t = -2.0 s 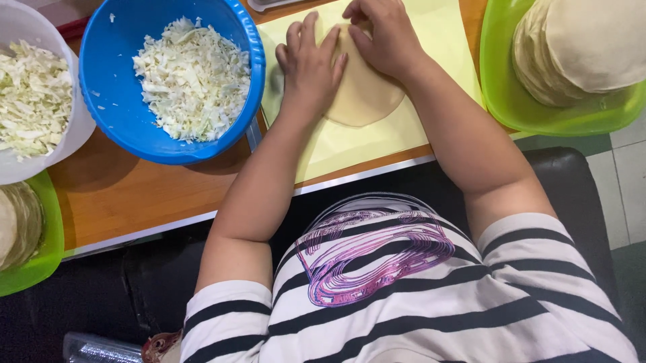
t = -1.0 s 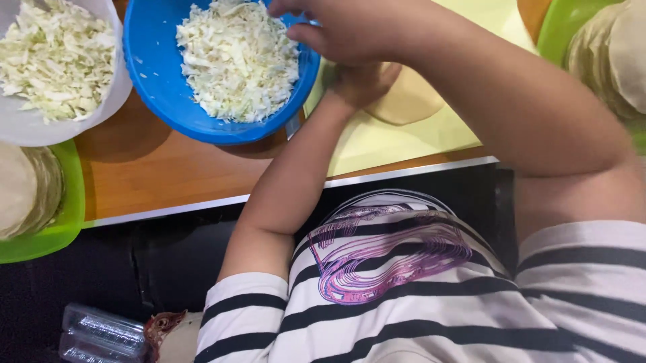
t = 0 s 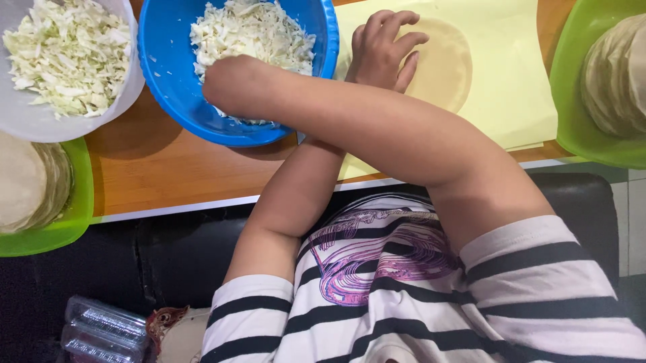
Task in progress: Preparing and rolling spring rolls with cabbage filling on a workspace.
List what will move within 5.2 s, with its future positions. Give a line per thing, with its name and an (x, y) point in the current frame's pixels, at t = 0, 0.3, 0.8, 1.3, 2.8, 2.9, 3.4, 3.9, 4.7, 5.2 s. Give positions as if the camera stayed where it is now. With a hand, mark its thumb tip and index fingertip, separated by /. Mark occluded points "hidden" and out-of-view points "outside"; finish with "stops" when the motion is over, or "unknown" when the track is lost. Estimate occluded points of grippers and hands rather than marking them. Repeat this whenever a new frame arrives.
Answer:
left hand: (413, 58)/(423, 39) (412, 58)/(422, 40) (413, 56)/(423, 38) (413, 57)/(423, 39) (416, 114)/(423, 82) (421, 122)/(425, 83) (423, 110)/(426, 87) (420, 108)/(426, 90) (420, 107)/(426, 85) (414, 102)/(427, 91)
right hand: (231, 94)/(232, 95) (224, 91)/(226, 90) (230, 91)/(229, 90) (220, 81)/(219, 81) (432, 107)/(425, 85) (434, 106)/(427, 88) (436, 104)/(432, 90) (444, 110)/(440, 84) (446, 102)/(438, 89) (452, 93)/(443, 84)

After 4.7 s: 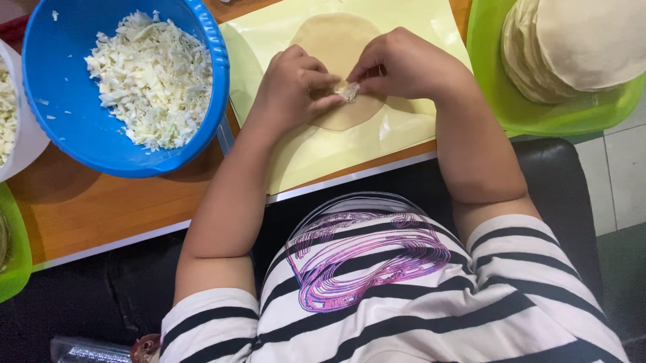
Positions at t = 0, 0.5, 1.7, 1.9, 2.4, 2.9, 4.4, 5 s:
pinch of shredded cabbage: (347, 92) (348, 93) (346, 90) (348, 90) (346, 86) (310, 76) (350, 85) (349, 86)
left hand: (338, 100)/(338, 77) (329, 96)/(338, 83) (338, 100)/(335, 87) (339, 96)/(338, 90) (335, 97)/(336, 82) (336, 82)/(324, 71) (328, 86)/(340, 77) (336, 86)/(343, 76)
right hand: (363, 90)/(354, 79) (363, 81)/(352, 74) (363, 83)/(352, 73) (362, 90)/(356, 78) (359, 79)/(359, 69) (332, 76)/(335, 65) (365, 75)/(359, 63) (368, 80)/(363, 71)

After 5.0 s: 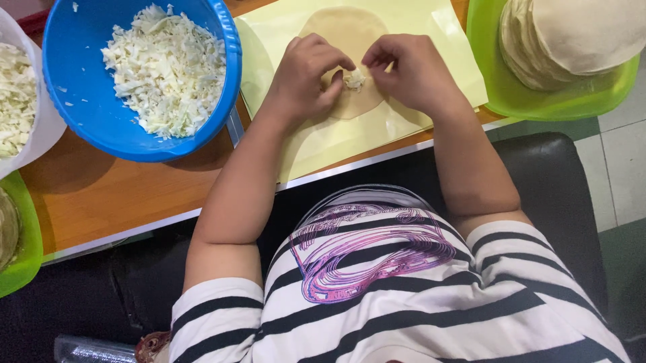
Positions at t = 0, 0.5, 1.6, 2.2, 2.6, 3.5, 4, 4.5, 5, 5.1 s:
pinch of shredded cabbage: (354, 80) (356, 80) (351, 85) (347, 86) (349, 88) (351, 87) (349, 89) (343, 90) (348, 86) (349, 86)
left hand: (341, 80)/(348, 69) (362, 90)/(368, 54) (341, 89)/(348, 69) (335, 81)/(348, 63) (340, 97)/(336, 79) (339, 87)/(343, 68) (332, 83)/(340, 74) (324, 82)/(335, 73) (325, 91)/(357, 68) (324, 93)/(357, 71)
right hand: (373, 74)/(367, 65) (380, 80)/(375, 63) (360, 91)/(356, 80) (356, 92)/(352, 81) (358, 96)/(352, 78) (366, 80)/(358, 65) (358, 93)/(352, 76) (350, 97)/(344, 82) (370, 122)/(358, 113) (370, 122)/(357, 112)

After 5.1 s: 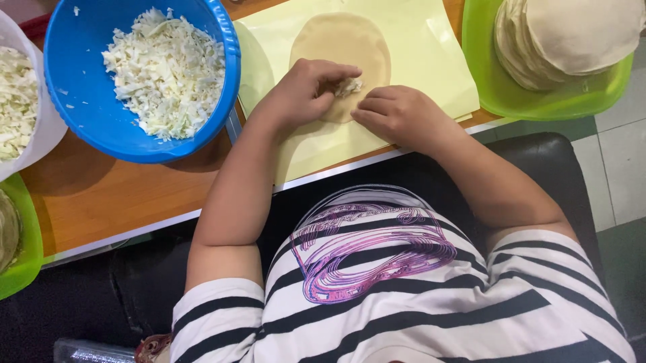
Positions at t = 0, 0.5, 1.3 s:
left hand: (324, 94)/(357, 71) (330, 92)/(358, 63) (336, 81)/(344, 13)
right hand: (370, 123)/(356, 113) (359, 106)/(357, 98) (350, 73)/(346, 65)

